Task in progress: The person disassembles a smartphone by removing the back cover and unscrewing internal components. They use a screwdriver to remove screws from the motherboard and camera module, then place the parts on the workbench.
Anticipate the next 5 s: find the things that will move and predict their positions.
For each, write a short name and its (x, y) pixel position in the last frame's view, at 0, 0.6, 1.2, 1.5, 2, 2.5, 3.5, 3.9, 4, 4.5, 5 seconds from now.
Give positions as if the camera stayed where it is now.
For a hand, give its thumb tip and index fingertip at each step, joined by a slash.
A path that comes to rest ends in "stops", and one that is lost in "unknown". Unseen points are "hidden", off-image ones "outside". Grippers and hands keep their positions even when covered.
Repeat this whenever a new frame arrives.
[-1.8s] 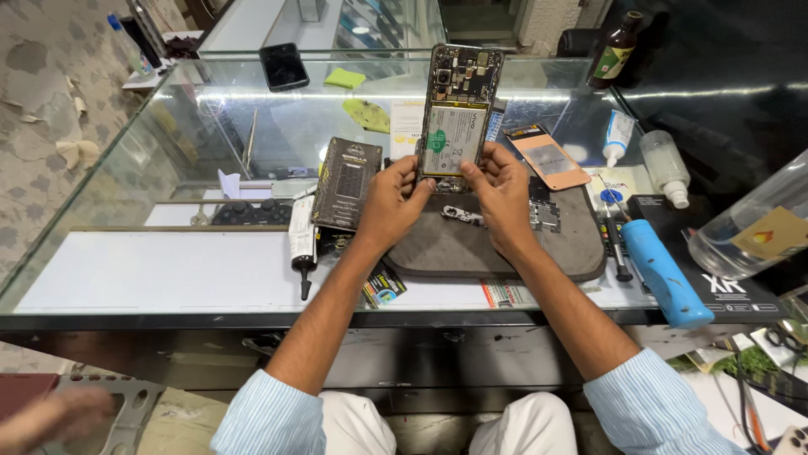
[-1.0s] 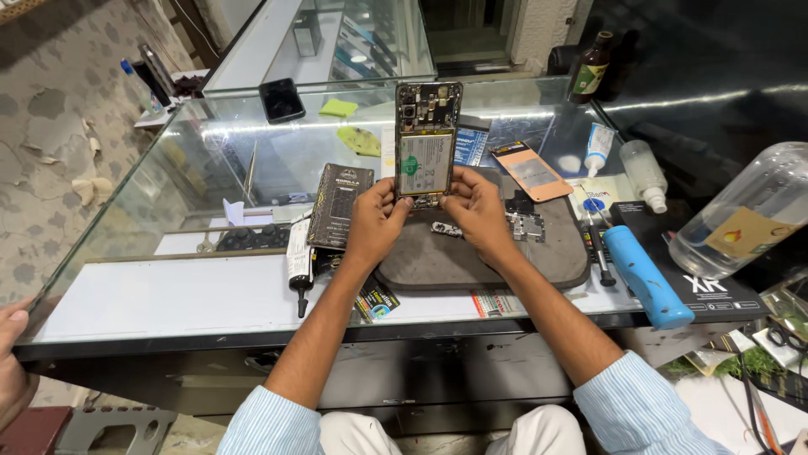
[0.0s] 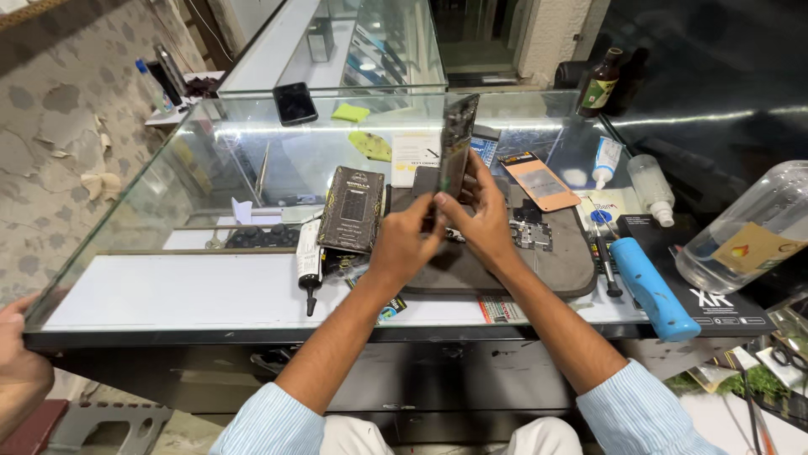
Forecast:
opened smartphone with exposed battery: (456, 152) (477, 166) (467, 175) (458, 176) (451, 167) (438, 168) (481, 184) (416, 177) (417, 193) (412, 198) (379, 200)
small black and silver speaker cover: (454, 235) (454, 235) (454, 235) (454, 235) (454, 235) (454, 235) (454, 235) (455, 240) (455, 241) (455, 247) (503, 278)
left hand: (445, 218)/(438, 202) (472, 237)/(450, 202) (455, 214)/(436, 197) (458, 219)/(439, 196) (452, 219)/(437, 184) (426, 201)/(418, 176) (465, 207)/(451, 189) (443, 231)/(410, 190) (429, 237)/(393, 198) (423, 249)/(371, 193) (404, 227)/(389, 207)
right hand: (441, 199)/(467, 149) (505, 172)/(449, 161) (499, 173)/(441, 166) (489, 175)/(439, 166) (448, 192)/(457, 157) (453, 192)/(458, 163) (491, 203)/(494, 182) (448, 209)/(437, 186) (446, 251)/(439, 215) (467, 250)/(465, 234) (518, 273)/(512, 258)

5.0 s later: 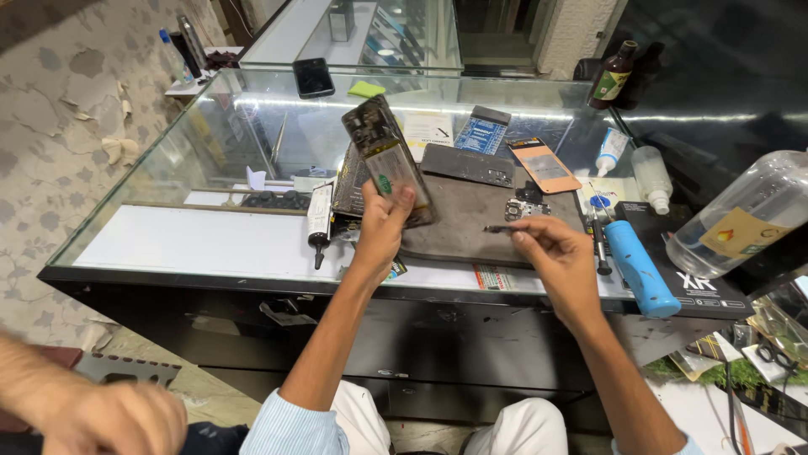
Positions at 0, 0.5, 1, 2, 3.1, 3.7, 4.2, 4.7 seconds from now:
opened smartphone with exposed battery: (389, 162) (446, 162) (450, 157) (446, 158) (445, 162) (451, 166) stops
small black and silver speaker cover: (501, 229) (470, 228) (460, 215) (459, 213) (463, 215) stops
left hand: (412, 188)/(398, 171) (446, 192)/(431, 155) (447, 206)/(432, 158) (446, 216)/(431, 161) (446, 225)/(433, 161) (444, 229)/(435, 165) stops
right hand: (515, 237)/(511, 224) (492, 229)/(489, 214) (479, 210)/(484, 194) (477, 207)/(478, 184) (477, 213)/(477, 191) (474, 215)/(479, 190) (465, 224)/(480, 183) (466, 223)/(469, 197)

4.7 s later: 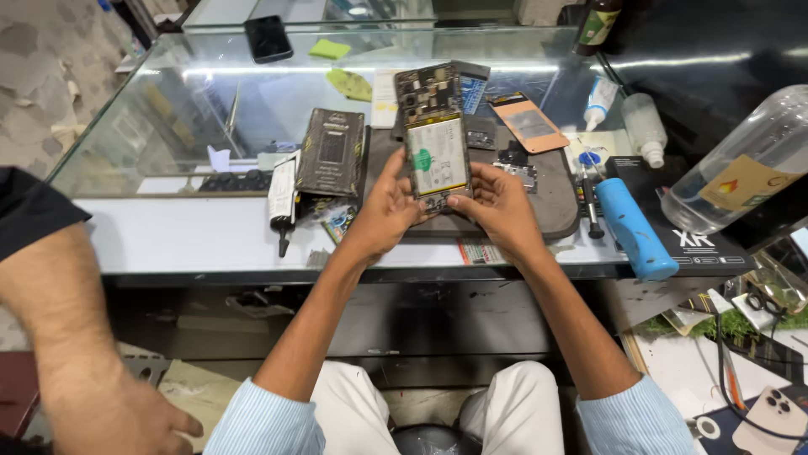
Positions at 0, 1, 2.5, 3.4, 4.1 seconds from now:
opened smartphone with exposed battery: (434, 139) (396, 122) (408, 190) stops
small black and silver speaker cover: (443, 202) (447, 173) (450, 187) (444, 186) (445, 192)
left hand: (424, 208)/(412, 143) (365, 107)/(332, 69) (425, 186)/(432, 152) (421, 180)/(434, 168) (422, 172)/(450, 166)
right hand: (450, 203)/(452, 172) (460, 148)/(446, 131) (577, 214)/(588, 190) (584, 217)/(602, 213) (590, 203)/(594, 184)

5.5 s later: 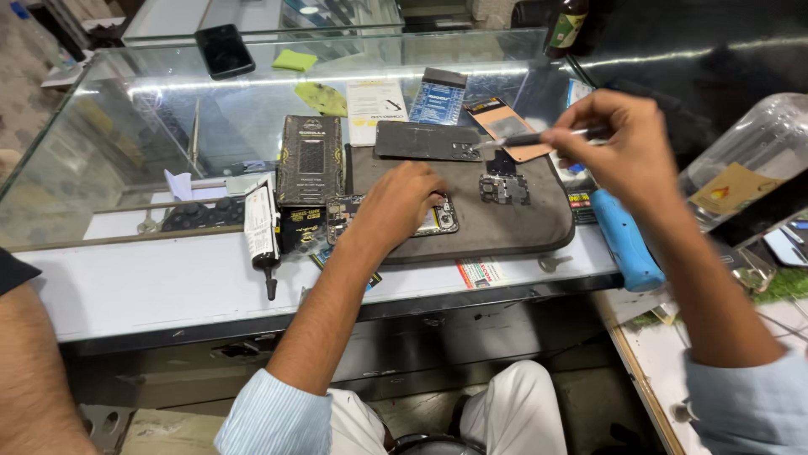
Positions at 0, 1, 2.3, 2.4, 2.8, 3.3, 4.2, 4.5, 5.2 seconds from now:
opened smartphone with exposed battery: (394, 216) (360, 215) (392, 215) stops
black precision screwdriver: (537, 138) (507, 145) (506, 150) (509, 149) (509, 153) (462, 124) (450, 136) stops
left hand: (439, 199)/(442, 191) (454, 215)/(447, 210) (430, 166)/(438, 173) (431, 165)/(438, 173) (432, 166)/(438, 175) (435, 180)/(438, 171) (420, 191)/(440, 182) stops
right hand: (552, 136)/(562, 131) (519, 127)/(532, 116) (485, 152)/(533, 128) (486, 152)/(536, 127) (483, 158)/(534, 138) (456, 145)/(470, 70) (451, 157)/(440, 90) (454, 159)/(438, 97) (453, 162)/(436, 103)

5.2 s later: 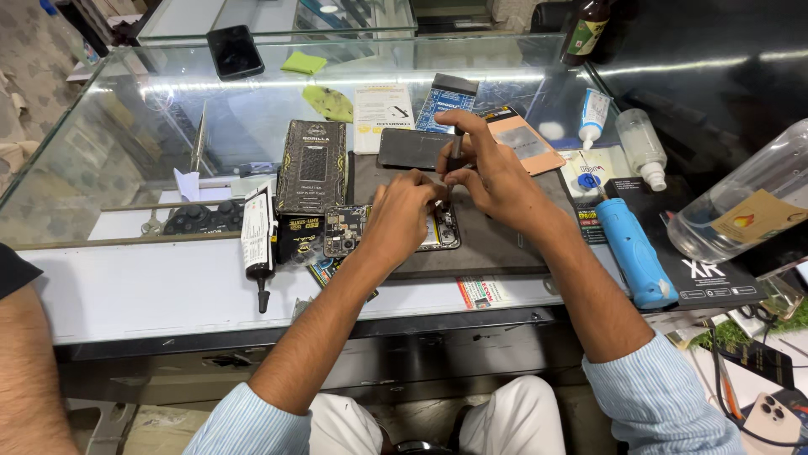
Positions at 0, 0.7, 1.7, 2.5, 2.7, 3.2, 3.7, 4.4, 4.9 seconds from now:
black precision screwdriver: (454, 154) (464, 158) (462, 159) (446, 158) (458, 156) (583, 128) (496, 144) (443, 189) (434, 206)
left hand: (424, 205)/(446, 196) (423, 206)/(432, 201) (422, 210)/(433, 209) (419, 212)/(430, 209) (419, 211)/(433, 206) (419, 212)/(434, 204) (418, 211)/(433, 204) (418, 207)/(424, 205) (421, 209)/(429, 198)
right hand: (457, 177)/(439, 117) (447, 158)/(463, 125) (448, 165)/(465, 124) (436, 177)/(436, 129) (440, 167)/(466, 91) (549, 142)/(571, 140) (494, 169)/(500, 146) (450, 221)/(455, 194) (448, 224)/(453, 204)

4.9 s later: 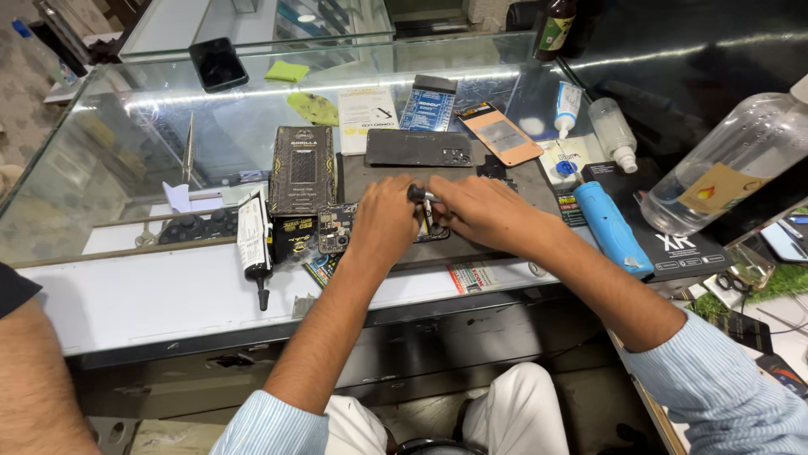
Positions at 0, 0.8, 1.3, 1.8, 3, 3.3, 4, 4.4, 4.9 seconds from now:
black precision screwdriver: (423, 200) (451, 158) (466, 158) (472, 152) (475, 142) (468, 128) (440, 151) (438, 155) (439, 158)
left hand: (410, 205)/(417, 193) (410, 189)/(417, 173) (428, 189)/(431, 171) (425, 181)/(420, 176) (412, 173)/(407, 170) (409, 175)/(406, 173) (416, 214)/(422, 203) stops
right hand: (437, 216)/(440, 196) (439, 191)/(457, 177) (436, 176)/(463, 163) (454, 160)/(467, 141) (449, 153)/(478, 123) (447, 150)/(503, 85) (425, 180)/(433, 111) (425, 185)/(431, 114) (430, 186)/(432, 126)

